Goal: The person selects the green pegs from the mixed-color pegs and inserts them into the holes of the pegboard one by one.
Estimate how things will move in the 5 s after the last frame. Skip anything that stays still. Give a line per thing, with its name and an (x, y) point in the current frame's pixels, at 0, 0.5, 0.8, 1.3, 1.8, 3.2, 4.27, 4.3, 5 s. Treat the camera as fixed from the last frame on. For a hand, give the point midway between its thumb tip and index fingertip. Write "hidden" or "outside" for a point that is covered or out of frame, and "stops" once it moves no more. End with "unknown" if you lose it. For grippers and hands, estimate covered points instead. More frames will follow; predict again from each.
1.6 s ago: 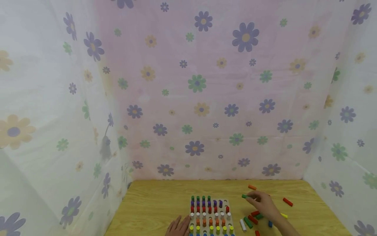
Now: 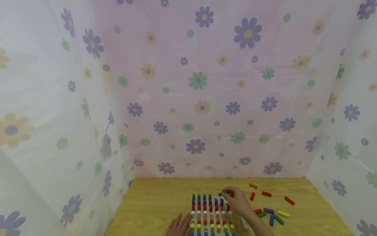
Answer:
left hand: (189, 223) (189, 222) (189, 222) (189, 222) (190, 227) (191, 229) (191, 233) (191, 233) (189, 222)
right hand: (217, 192) (215, 193) (215, 193) (214, 193) (213, 194) (210, 195) (212, 195) (212, 195) (221, 200)

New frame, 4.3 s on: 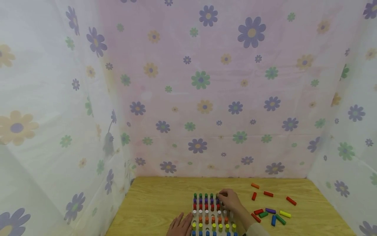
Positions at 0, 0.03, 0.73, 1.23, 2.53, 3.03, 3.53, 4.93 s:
green cylindrical peg: (281, 220) (281, 220) (281, 220) (281, 220) (281, 220) (281, 220) (281, 220) (277, 212)
left hand: (193, 232) (193, 232) (190, 221) unknown
right hand: (214, 195) (214, 195) (223, 199) (230, 205) (272, 218) (277, 224) (275, 225) (275, 216)

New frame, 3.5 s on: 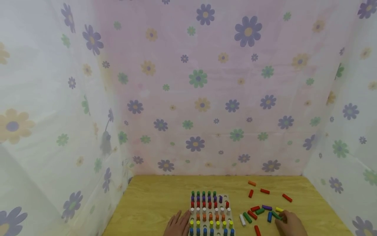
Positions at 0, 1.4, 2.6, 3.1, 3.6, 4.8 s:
green cylindrical peg: (277, 216) (273, 208) (251, 197) (243, 195) (235, 193) (224, 193)
right hand: (272, 221) (271, 213) (248, 196) (239, 194) (231, 192) (221, 192)

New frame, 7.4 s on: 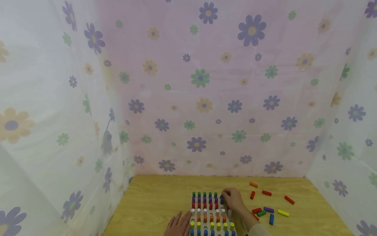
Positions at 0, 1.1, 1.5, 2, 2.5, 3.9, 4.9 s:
right hand: (217, 193) (217, 194) (227, 194) (247, 200) (258, 207) (260, 213) (257, 217)

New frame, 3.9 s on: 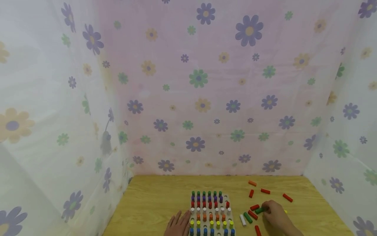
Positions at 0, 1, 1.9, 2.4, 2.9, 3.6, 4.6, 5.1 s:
green cylindrical peg: (260, 210) (258, 213) (255, 207) (253, 202) (246, 200) (236, 196) (229, 195) (228, 195)
right hand: (259, 212) (256, 215) (253, 211) (248, 205) (242, 200) (231, 196) (225, 193) (224, 194)

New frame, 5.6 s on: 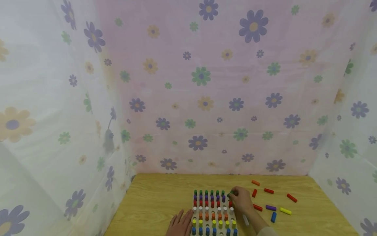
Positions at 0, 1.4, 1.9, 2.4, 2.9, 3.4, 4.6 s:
left hand: outside (191, 218) stops
right hand: (225, 194) (224, 194) (229, 192) (240, 199) (247, 208) (246, 217) (246, 223)

